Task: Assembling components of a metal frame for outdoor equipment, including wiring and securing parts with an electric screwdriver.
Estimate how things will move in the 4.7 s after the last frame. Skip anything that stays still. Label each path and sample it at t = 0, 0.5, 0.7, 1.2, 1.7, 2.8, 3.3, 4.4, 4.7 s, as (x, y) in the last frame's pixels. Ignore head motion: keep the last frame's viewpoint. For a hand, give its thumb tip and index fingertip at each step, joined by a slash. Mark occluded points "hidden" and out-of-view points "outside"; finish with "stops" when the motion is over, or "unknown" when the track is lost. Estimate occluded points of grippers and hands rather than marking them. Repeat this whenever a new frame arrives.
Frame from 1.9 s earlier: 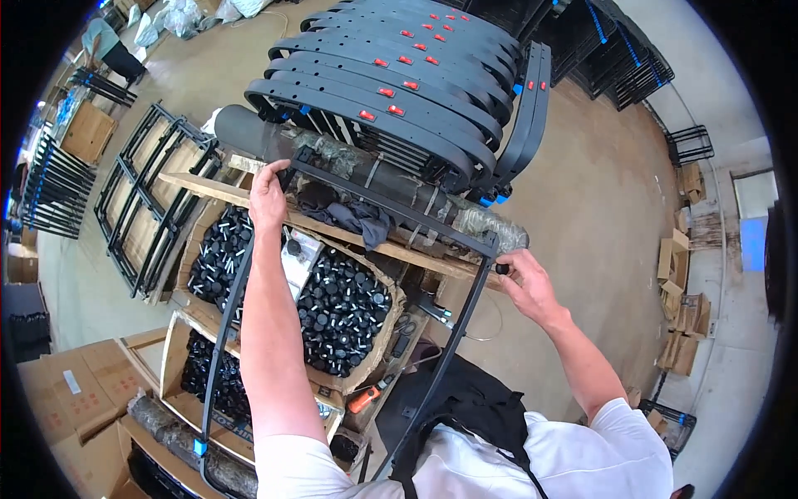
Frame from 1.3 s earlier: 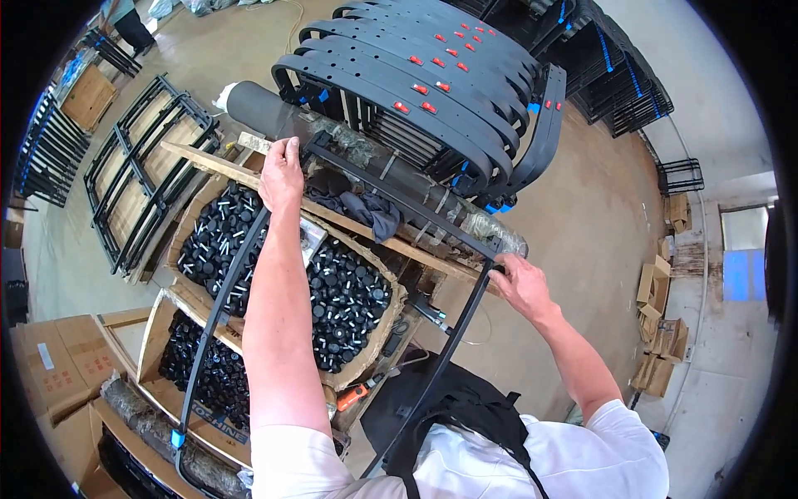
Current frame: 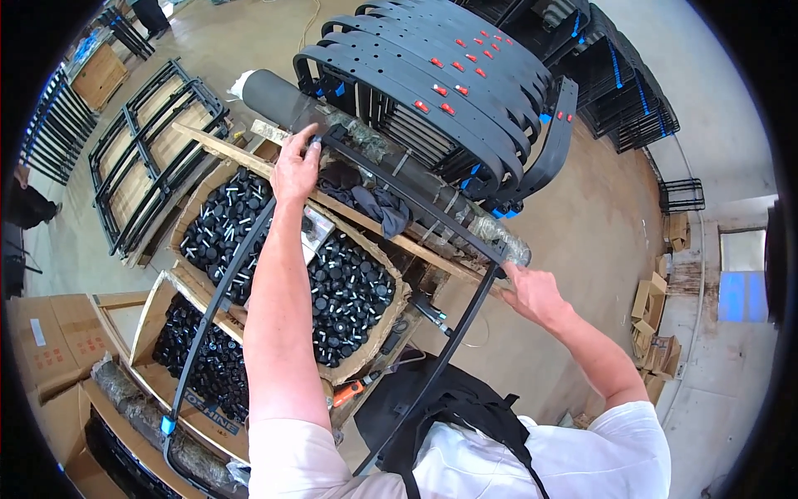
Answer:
black metal tube frame: (411, 193) (408, 195) (410, 195) (401, 198) (409, 196) (229, 284) stops
black threaded knob foot: hidden hidden hidden hidden hidden hidden (321, 362) (237, 293) (234, 293)
left hand: (316, 146)/(315, 130) (316, 143)/(318, 132) (316, 144)/(316, 128) (333, 144)/(303, 118) (334, 137)/(300, 113) (344, 436)/(340, 432) (329, 368)/(319, 360) (242, 279)/(238, 278) (249, 279)/(239, 272)
right hand: (509, 290)/(517, 273) (518, 283)/(519, 280) (517, 285)/(520, 283) (492, 276)/(508, 272) (493, 276)/(509, 274) (317, 130)/(321, 129) (323, 136)/(319, 131) (313, 149)/(324, 134) (311, 148)/(322, 133)

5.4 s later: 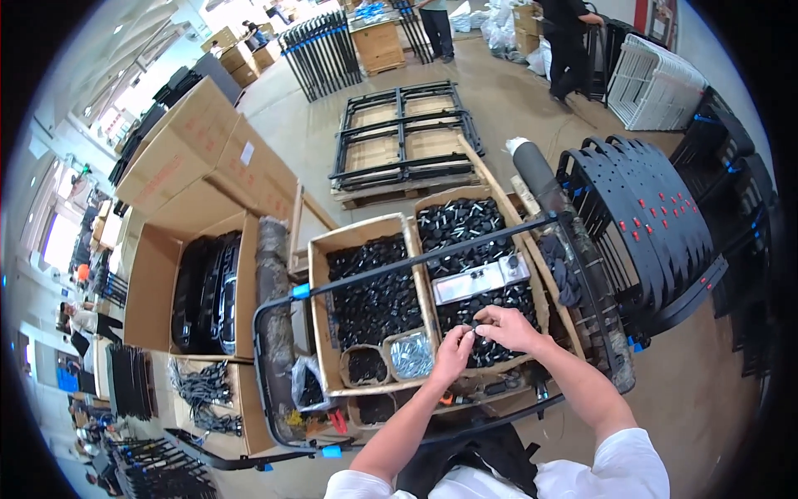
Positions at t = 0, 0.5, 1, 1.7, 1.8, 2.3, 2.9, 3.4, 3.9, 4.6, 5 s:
black metal tube frame: (424, 258) (424, 258) (417, 255) (414, 258) (414, 256) (410, 255) stops
black threaded knob foot: (464, 332) (410, 398) (449, 424) (446, 436) (447, 437) (458, 433) stops
black threaded knob foot: (478, 326) (477, 340) (497, 348) (456, 316) (446, 309) (416, 244) stops
left hand: (471, 333)/(472, 330) (413, 398)/(421, 388) (452, 433)/(454, 420) (449, 444)/(446, 429) (450, 444)/(449, 430) (459, 443)/(465, 428) (457, 441)/(460, 430) (463, 438)/(465, 431) (467, 436)/(462, 428) stops
right hand: (477, 330)/(476, 319) (474, 346)/(481, 335) (492, 354)/(498, 343) (458, 322)/(459, 310) (449, 317)/(449, 304) (423, 252)/(410, 244) (403, 254)/(409, 244) (409, 255)/(419, 247) (397, 249)/(411, 237) (399, 253)/(417, 241) (408, 249)/(410, 236)

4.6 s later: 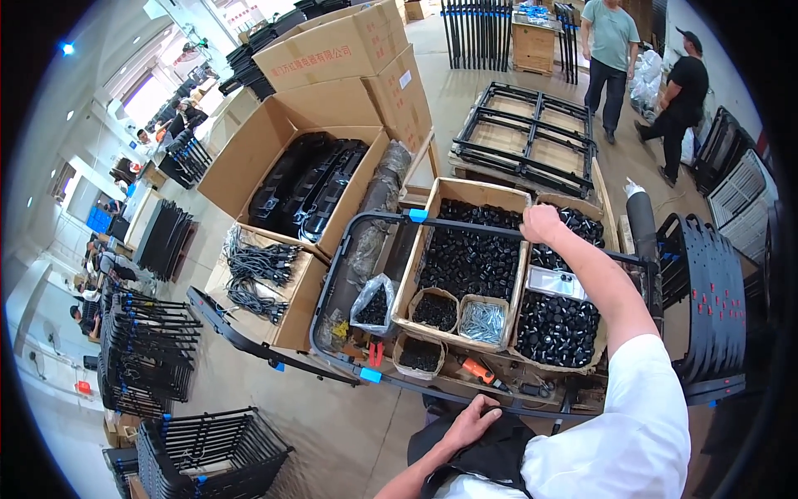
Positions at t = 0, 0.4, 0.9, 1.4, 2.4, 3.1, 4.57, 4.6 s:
right hand: (517, 225)/(534, 223) (525, 226)/(530, 217) (524, 233)/(531, 227) (517, 230)/(528, 223) (517, 222)/(531, 221) (519, 225)/(537, 223) (541, 228)/(544, 226) (539, 227)/(541, 224)

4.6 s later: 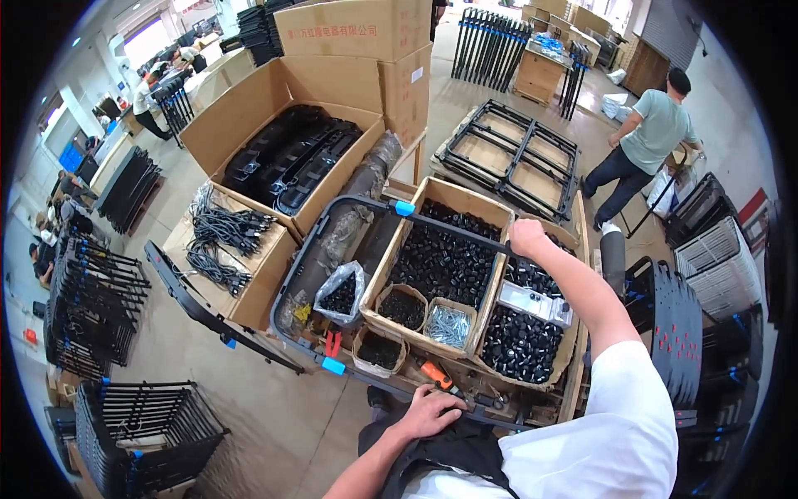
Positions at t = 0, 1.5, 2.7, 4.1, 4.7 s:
left hand: (458, 414)/(460, 407) (462, 404)/(462, 404) (462, 402)/(461, 396) (230, 246)/(228, 248) (231, 236)/(221, 239)
right hand: (519, 244)/(521, 242) (511, 253)/(516, 241) (507, 250)/(515, 238) (461, 416)/(471, 414) (477, 427)/(500, 419)

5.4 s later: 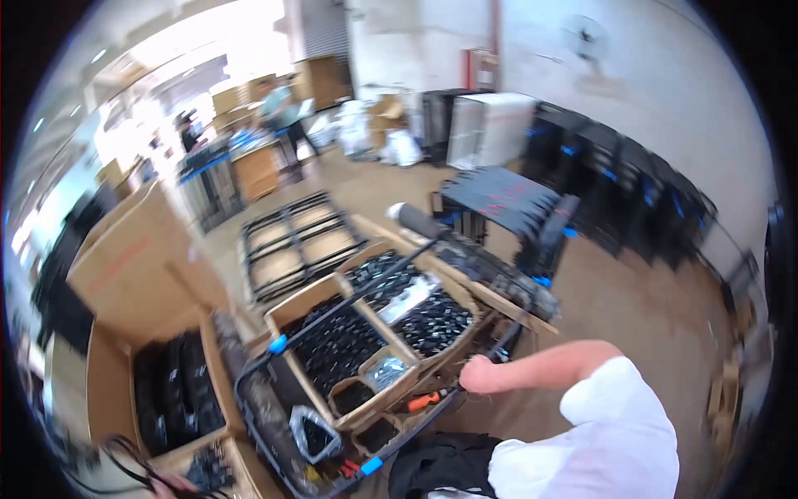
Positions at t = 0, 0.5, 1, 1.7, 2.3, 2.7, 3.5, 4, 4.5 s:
black metal tube frame: (362, 293) (357, 291) (346, 300) stops
bundled black power cord: (140, 467) (362, 433) (370, 420) (378, 418) stops
left hand: (140, 472)/(151, 469) (363, 442)/(354, 443) (386, 440)/(377, 446) (390, 435)/(383, 442) unknown
right hand: (470, 389)/(468, 384) (449, 392)/(454, 381) (455, 384)/(461, 373) (461, 383)/(469, 372) (457, 379)/(464, 367) (456, 385)/(470, 371) (462, 379)/(467, 365) (461, 383)/(468, 373) (458, 382)/(464, 371)

